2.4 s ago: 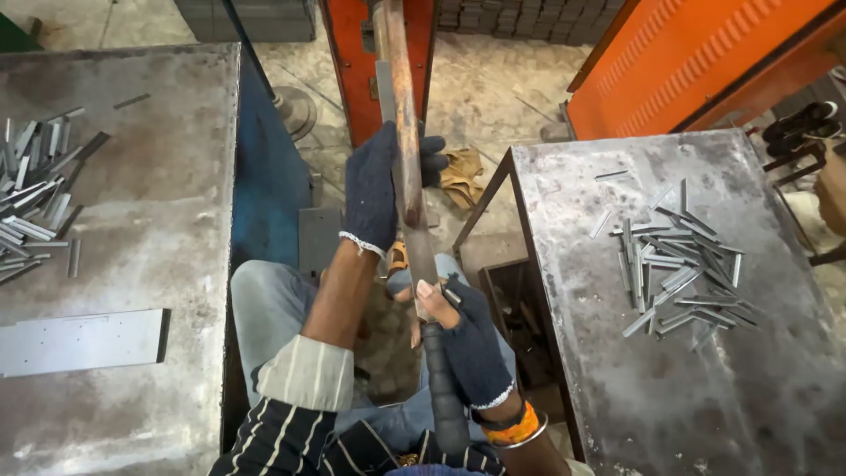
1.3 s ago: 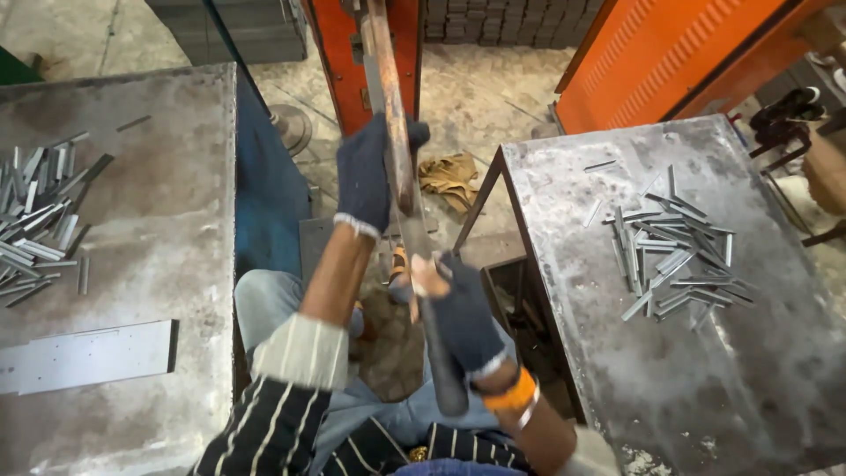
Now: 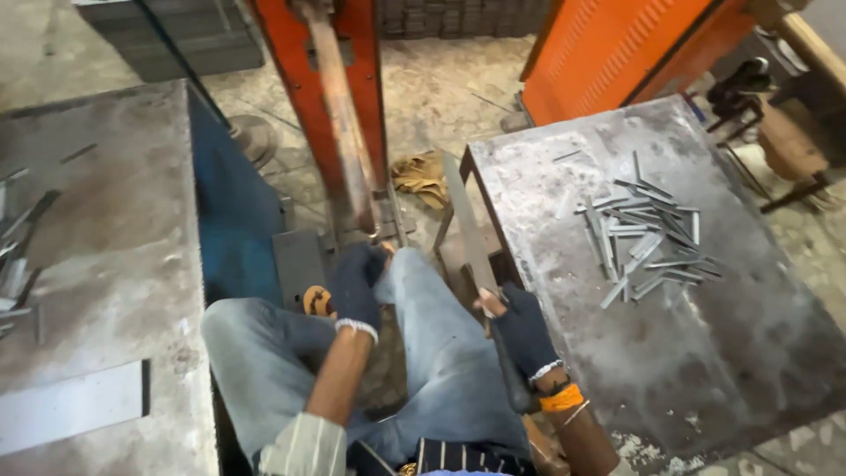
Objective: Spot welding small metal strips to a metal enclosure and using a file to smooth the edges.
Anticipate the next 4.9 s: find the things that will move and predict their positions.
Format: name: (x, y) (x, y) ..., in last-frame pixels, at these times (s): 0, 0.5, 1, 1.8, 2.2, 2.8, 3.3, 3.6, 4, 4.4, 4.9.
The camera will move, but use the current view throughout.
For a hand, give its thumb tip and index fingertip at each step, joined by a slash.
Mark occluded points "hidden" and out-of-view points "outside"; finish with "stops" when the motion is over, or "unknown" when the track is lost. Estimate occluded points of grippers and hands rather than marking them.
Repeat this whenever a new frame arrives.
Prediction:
metal file with black handle: (481, 271) (521, 248) (510, 229) stops
grey sheet-metal enclosure panel: hidden hidden hidden hidden hidden hidden (2, 413) (59, 403) (104, 385) (181, 379) (202, 350)
small flat metal spacer bar: hidden hidden hidden (397, 288) (350, 288) (242, 289) (235, 328) (239, 326) (241, 329) (249, 330) (227, 319)
left hand: (358, 248)/(371, 248) (448, 279)/(460, 274) (434, 281)/(444, 277) (399, 295)/(410, 279) (350, 289)/(359, 276) (244, 297)/(262, 292) (139, 395)/(129, 407) (170, 339)/(156, 331) (147, 371)/(44, 379) (155, 373)/(135, 378) (181, 355)/(175, 335)
right hand: (481, 293)/(484, 310) (523, 262)/(534, 258) (542, 205)/(560, 208) (407, 289)/(408, 277) (368, 304)/(366, 294) (267, 306)/(269, 302) (236, 338)/(251, 326) (241, 337)/(257, 325) (246, 340)/(259, 328) (250, 341)/(264, 330) (236, 336)/(249, 321)

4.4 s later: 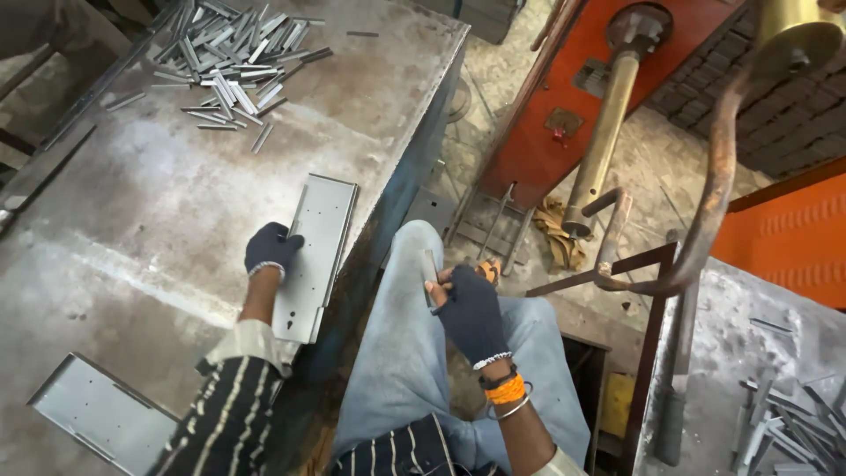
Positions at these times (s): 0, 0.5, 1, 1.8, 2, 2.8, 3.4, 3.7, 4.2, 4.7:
grey sheet-metal enclosure panel: (315, 258) (390, 265) (490, 293) (583, 339) (605, 339) (613, 352) (615, 281) (608, 299) (612, 317) (426, 304)
small flat metal spacer bar: (431, 275) (448, 262) hidden hidden hidden hidden hidden hidden hidden hidden
left hand: (304, 241)/(287, 233) (377, 258)/(375, 236) (468, 296)/(466, 271) (560, 335)/(553, 279) (580, 317)/(576, 271) (583, 327)/(582, 283) (592, 251)/(596, 218) (589, 265)/(594, 230) (580, 289)/(583, 263) (415, 286)/(405, 251)
right hand: (428, 284)/(440, 283) (448, 282)/(461, 276) (536, 303)/(568, 276) (601, 340)/(609, 365) (623, 325)/(632, 334) (627, 340)/(632, 363) (620, 323)/(634, 325) (606, 343)/(621, 346) (613, 367)/(623, 353) (453, 302)/(471, 311)

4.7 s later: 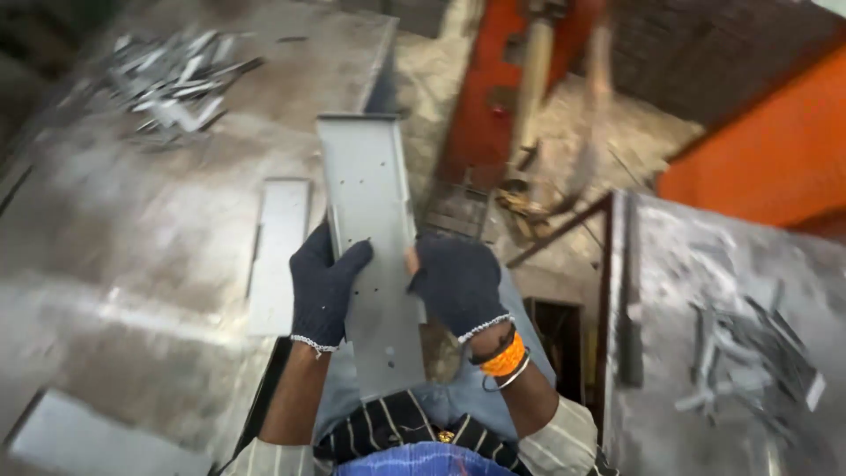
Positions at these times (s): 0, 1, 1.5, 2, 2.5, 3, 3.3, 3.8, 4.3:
grey sheet-metal enclosure panel: (279, 257) (279, 257) (293, 246) (262, 198) (438, 271) (507, 334) (540, 336) (565, 339) (578, 345)
grey sheet-metal enclosure panel: (371, 254) (108, 418) (108, 418) (108, 418) (108, 418) hidden hidden hidden hidden
small flat metal spacer bar: hidden (294, 320) (326, 282) (377, 230) (479, 261) (602, 315) hidden hidden hidden
left hand: (368, 247)/(357, 217) (229, 302)/(215, 294) (265, 247)/(261, 254) (245, 212)/(247, 196) (424, 275)/(425, 247) (503, 301)/(504, 296) (535, 297)/(535, 302) (558, 302)/(559, 305) (574, 313)/(574, 307)
right hand: (406, 258)/(424, 265) (284, 313)/(291, 309) (325, 286)/(329, 286) (378, 232)/(376, 234) (474, 266)/(479, 269) (600, 317)/(597, 314) (693, 339)/(712, 349) (703, 349)/(725, 358) (713, 330)/(737, 350)

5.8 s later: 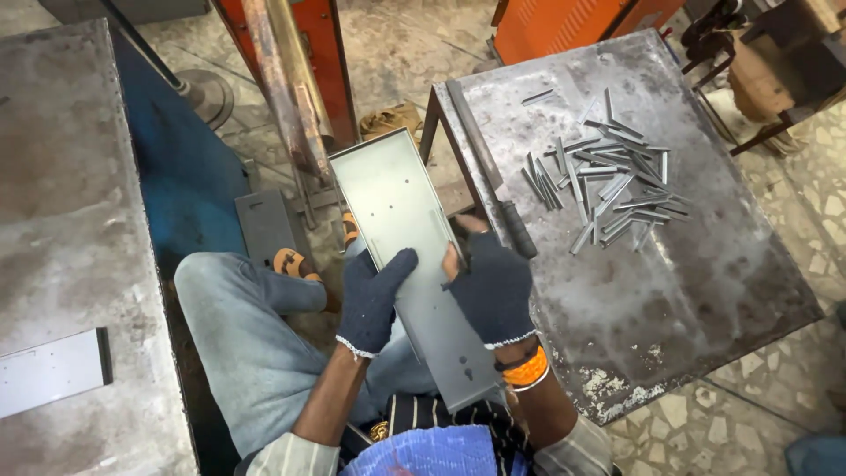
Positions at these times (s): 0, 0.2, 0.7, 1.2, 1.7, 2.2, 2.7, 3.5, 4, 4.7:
grey sheet-metal enclosure panel: (416, 267) (406, 265) (299, 263) (256, 263) (249, 275) (215, 218) (209, 209) (166, 294) outside outside
grey sheet-metal enclosure panel: (37, 376) (37, 376) (37, 376) (37, 376) (37, 376) (37, 376) (37, 376) (37, 376) (37, 376) (77, 366)
small flat metal spacer bar: hidden hidden hidden hidden hidden hidden hidden hidden (156, 380) (186, 380)
small narrow metal strip: (449, 235) (450, 233) (367, 220) (336, 206) (323, 207) (320, 188) hidden hidden hidden hidden
left hand: (408, 256)/(409, 244) (411, 268)/(402, 240) (325, 256)/(314, 240) (286, 243)/(285, 219) (283, 251)/(281, 224) (256, 185)/(263, 168) (258, 175)/(260, 158) (216, 267)/(210, 244) outside (173, 336)/(127, 341)
right hand: (449, 247)/(459, 221) (447, 250)/(453, 249) (369, 246)/(364, 196) (336, 230)/(352, 237) (325, 242)/(340, 244) (331, 225)/(343, 218) (324, 222)/(334, 218) (251, 242)/(287, 246) (166, 383)/(176, 375) (190, 384)/(207, 380)

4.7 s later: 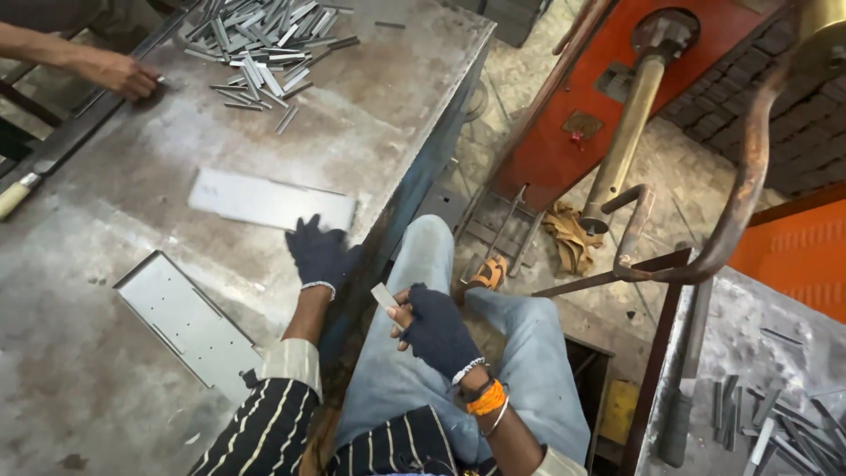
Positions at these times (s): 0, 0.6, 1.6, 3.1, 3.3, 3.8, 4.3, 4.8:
grey sheet-metal enclosure panel: (272, 202) (324, 264) (540, 337) (660, 393) (674, 402) (655, 401) (738, 413) (716, 387)
small flat metal spacer bar: (386, 300) (409, 285) hidden hidden (691, 389) hidden hidden hidden
small narrow metal strip: hidden hidden hidden (650, 362) (634, 372) (685, 388) (753, 409) (735, 371)
left hand: (361, 247)/(334, 223) (365, 253)/(329, 225) (534, 296)/(534, 288) (623, 362)/(625, 357) (630, 375)/(632, 364) (633, 386)/(634, 372) (692, 410)/(691, 364) (666, 361)/(665, 331)
right hand: (390, 308)/(393, 312) (411, 290)/(410, 290) (606, 339)/(602, 354) (637, 389)/(659, 398) (694, 400)/(695, 395) (692, 421)/(712, 415) (739, 433)/(755, 413) (720, 393)/(715, 418)

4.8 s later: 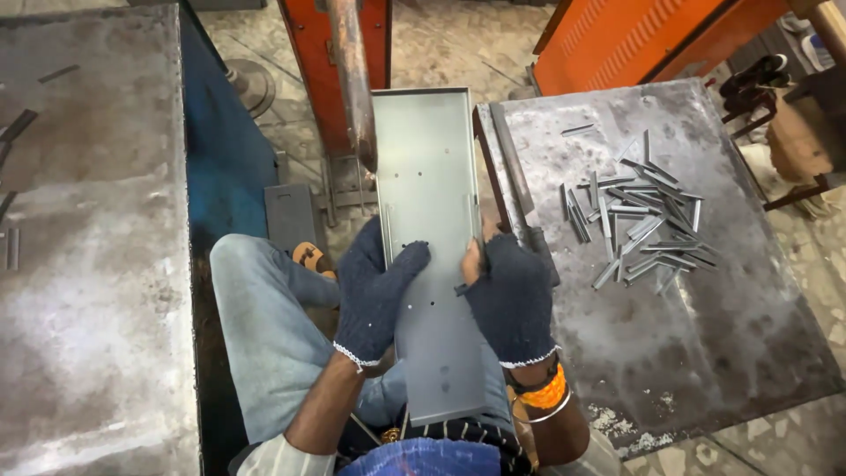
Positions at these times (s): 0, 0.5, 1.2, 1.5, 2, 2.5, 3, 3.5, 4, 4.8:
grey sheet-metal enclosure panel: (434, 254) (342, 249) (325, 256) (332, 271) (304, 194) (312, 205) (223, 276) outside outside outside
small flat metal spacer bar: hidden hidden hidden hidden hidden hidden hidden (178, 410) (176, 407) (144, 381)
small narrow metal strip: (473, 219) (396, 207) (391, 214) (387, 205) (380, 188) hidden hidden hidden hidden hidden
left hand: (419, 250)/(415, 223) (345, 242)/(335, 216) (337, 243)/(329, 217) (339, 252)/(337, 228) (318, 172)/(315, 148) (324, 184)/(324, 160) (273, 249)/(268, 230) outside outside (172, 342)/(126, 354)
right hand: (473, 245)/(483, 266) (394, 234)/(410, 241) (385, 234)/(402, 235) (380, 248)/(398, 252) (384, 217)/(395, 211) (392, 235)/(401, 230) (324, 244)/(358, 257) (193, 423)/(218, 407) (189, 418)/(219, 403) (151, 381)/(165, 377)

